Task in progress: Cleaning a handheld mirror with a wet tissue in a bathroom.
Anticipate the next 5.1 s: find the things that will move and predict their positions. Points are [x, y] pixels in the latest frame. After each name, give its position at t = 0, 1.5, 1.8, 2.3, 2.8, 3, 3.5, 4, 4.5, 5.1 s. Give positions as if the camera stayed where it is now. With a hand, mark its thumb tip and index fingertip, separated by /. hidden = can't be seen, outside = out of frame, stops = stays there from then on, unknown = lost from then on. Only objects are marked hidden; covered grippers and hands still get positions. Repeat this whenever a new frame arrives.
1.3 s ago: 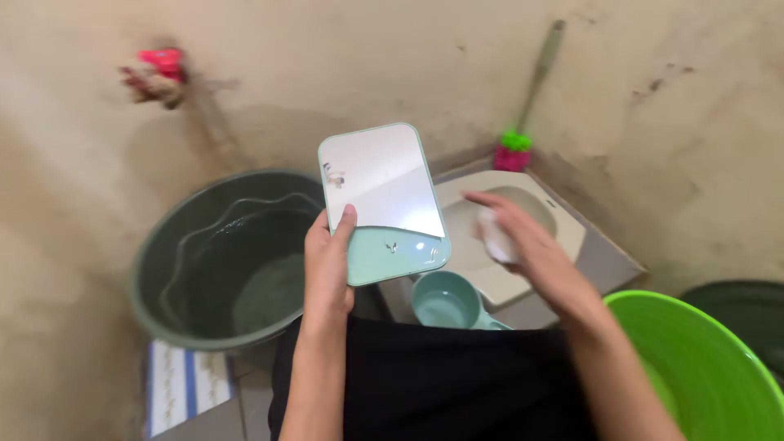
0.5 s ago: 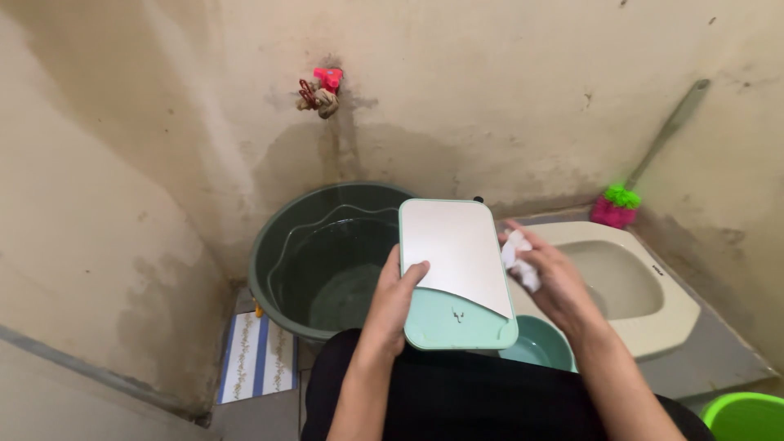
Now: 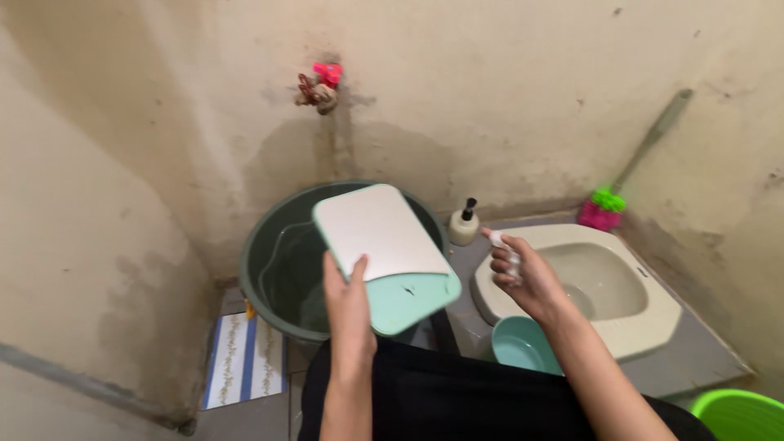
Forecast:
mint green framed mirror: [385, 258] [535, 275] [579, 300] [586, 287] [587, 284] [574, 276] [551, 256] [568, 271] stops
white wet tissue: [505, 254] [629, 266] [638, 283] [642, 271] [633, 271] [606, 283] [601, 274] [616, 279] [612, 294] [622, 310]
left hand: [363, 257]/[347, 239] [505, 257]/[508, 241] [567, 289]/[567, 263] [570, 277]/[570, 251] [568, 271]/[567, 246] [555, 265]/[554, 244] [529, 243]/[532, 230] [540, 250]/[545, 238] stops
right hand: [507, 236]/[486, 230] [621, 254]/[618, 249] [639, 283]/[646, 273] [638, 279]/[640, 258] [633, 277]/[633, 262] [605, 295]/[599, 276] [598, 287]/[595, 272] [622, 297]/[616, 277] [618, 308]/[605, 289] [632, 331]/[618, 314]

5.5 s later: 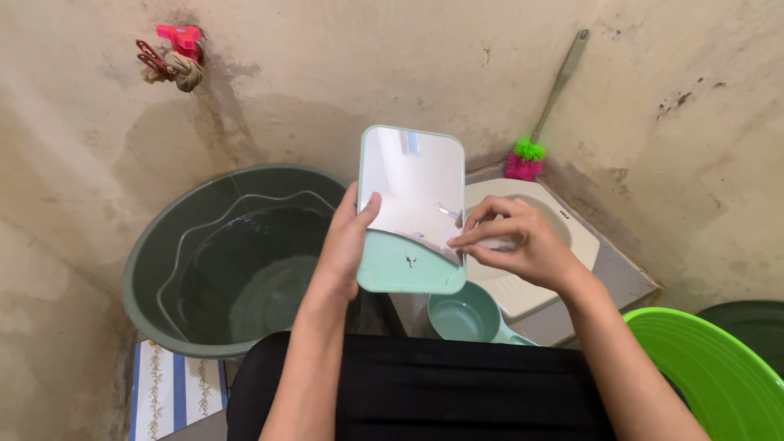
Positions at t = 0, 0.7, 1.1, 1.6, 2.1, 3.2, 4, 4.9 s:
mint green framed mirror: [412, 209] [437, 242] [407, 210] [436, 242] [408, 215] [431, 241] [433, 220] [441, 227]
white wet tissue: [488, 244] [507, 194] [475, 251] [506, 196] [468, 252] [457, 235] [428, 240] [423, 239]
left hand: [376, 194]/[383, 179] [412, 214]/[419, 199] [372, 193]/[381, 180] [409, 213]/[416, 194] [370, 194]/[382, 178] [403, 212]/[411, 197] [407, 203]/[415, 186] [416, 209]/[425, 194]
right hand: [471, 255]/[453, 243] [496, 193]/[492, 179] [467, 265]/[450, 250] [494, 196]/[492, 180] [461, 272]/[446, 255] [449, 248]/[440, 235] [441, 260]/[431, 249] [435, 254]/[426, 244]

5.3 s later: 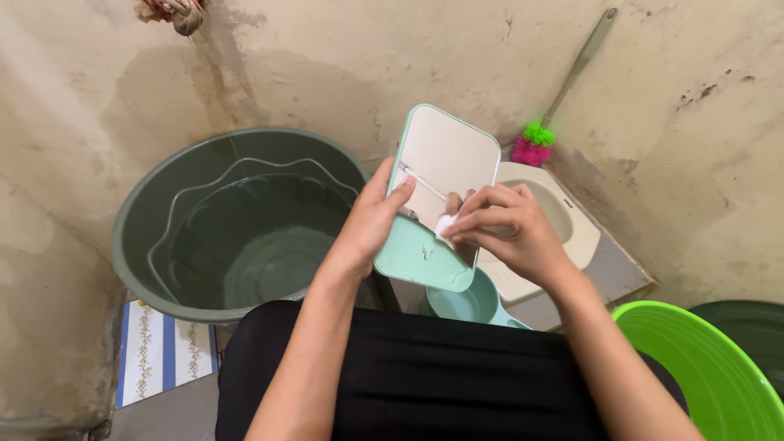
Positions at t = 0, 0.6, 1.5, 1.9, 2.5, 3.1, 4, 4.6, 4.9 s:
mint green framed mirror: [439, 197] [448, 211] [461, 209] [453, 210] [451, 212] [457, 216] [465, 219] [460, 225] [454, 235]
white wet tissue: [448, 227] [450, 233] [484, 178] [462, 170] [473, 163] [487, 161] [479, 163] [471, 209] [470, 213]
left hand: [413, 180]/[420, 165] [424, 188]/[430, 169] [441, 192]/[434, 162] [440, 195]/[440, 162] [436, 194]/[439, 181] [441, 196]/[444, 170] [454, 198]/[460, 169] [426, 184]/[444, 187] [411, 189]/[433, 194]
right hand: [456, 242]/[449, 233] [465, 248]/[455, 242] [477, 162]/[479, 146] [455, 164]/[458, 142] [467, 155]/[469, 135] [478, 152]/[480, 134] [475, 175]/[475, 156] [445, 206]/[438, 193] [442, 214]/[435, 200]

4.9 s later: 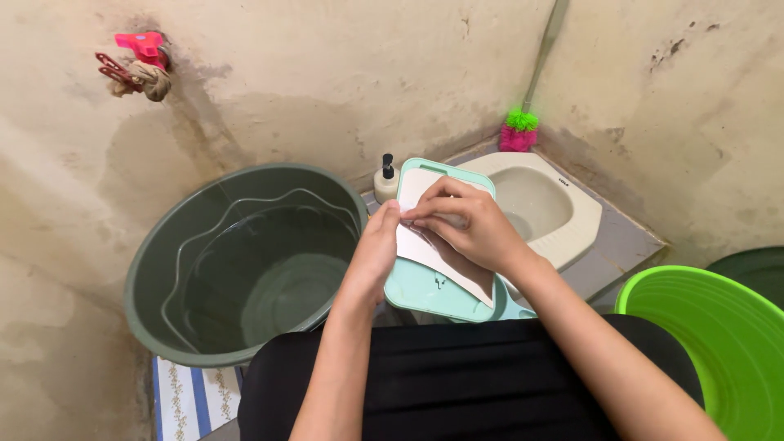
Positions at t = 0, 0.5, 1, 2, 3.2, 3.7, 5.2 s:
mint green framed mirror: [441, 240] [433, 218] [423, 214] [435, 214] [445, 223] [393, 198] [460, 234]
white wet tissue: [446, 219] [431, 273] [410, 237] [405, 238] [418, 239] [440, 234] [495, 181]
left hand: [391, 204]/[414, 204] [383, 194]/[406, 196] [370, 191]/[391, 191] [385, 189]/[408, 196] [396, 198]/[414, 201] [337, 184]/[360, 188] [430, 203]/[432, 208]
right hand: [419, 225]/[410, 213] [447, 279]/[431, 279] [432, 241]/[413, 238] [421, 248]/[411, 247] [422, 247]/[417, 243] [460, 235]/[446, 240] [478, 171]/[480, 156]

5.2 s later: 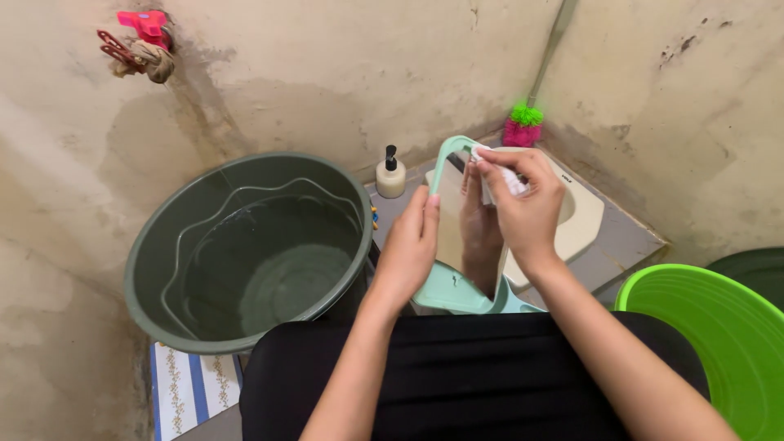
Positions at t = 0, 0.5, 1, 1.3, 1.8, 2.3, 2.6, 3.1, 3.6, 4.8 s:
mint green framed mirror: [463, 228] [464, 230] [439, 215] [419, 203] [422, 205] [411, 185] [409, 189] [403, 183] [421, 184] [400, 164]
white wet tissue: [500, 175] [452, 183] [412, 224] [424, 238] [437, 231] [416, 261] [401, 261] [461, 232] [481, 190] [404, 216]
left hand: [434, 196]/[435, 202] [429, 198]/[433, 206] [390, 188]/[410, 198] [367, 183]/[388, 193] [367, 183]/[394, 180] [366, 177]/[377, 181] [364, 179]/[373, 181] [358, 175]/[371, 176] [376, 172]/[384, 171] [365, 180]/[376, 185]
right hand: [483, 165]/[486, 150] [448, 191]/[445, 175] [425, 237]/[416, 228] [438, 248]/[428, 243] [412, 242]/[405, 230] [431, 271]/[426, 269] [411, 274]/[410, 271] [456, 247]/[447, 244] [466, 187]/[456, 176] [410, 233]/[410, 220]

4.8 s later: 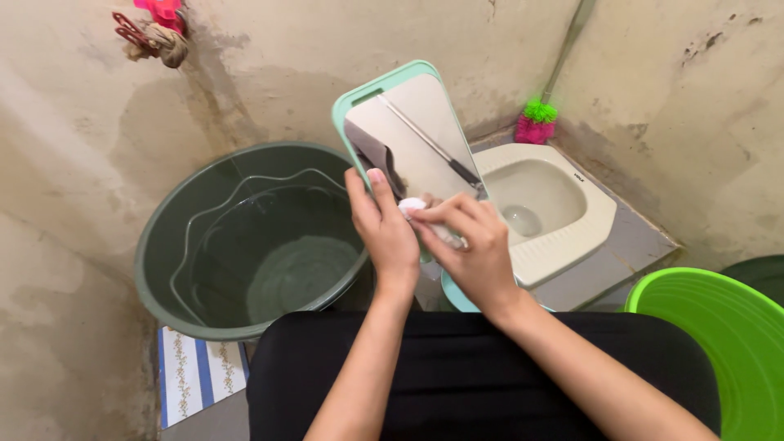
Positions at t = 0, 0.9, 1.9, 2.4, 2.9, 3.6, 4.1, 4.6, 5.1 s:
mint green framed mirror: [413, 157] [382, 149] [432, 168] [441, 169] [438, 182] [454, 202] [461, 215] [450, 201] [474, 238]
white wet tissue: [415, 209] [458, 196] [450, 180] [510, 167] [461, 189] [467, 201] [487, 162] [471, 187] [472, 170]
left hand: [377, 172]/[387, 177] [353, 183]/[358, 171] [394, 173]/[401, 179] [394, 171]/[405, 177] [398, 174]/[406, 174] [413, 181]/[423, 177] [422, 186]/[424, 177] [404, 176]/[415, 166] [450, 196]/[456, 194]
right hand: [420, 227]/[422, 214] [453, 186]/[457, 179] [457, 202]/[452, 183] [505, 153]/[506, 145] [459, 184]/[464, 176] [479, 180]/[490, 167] [488, 164]/[489, 154] [473, 194]/[475, 182] [475, 173]/[484, 158]

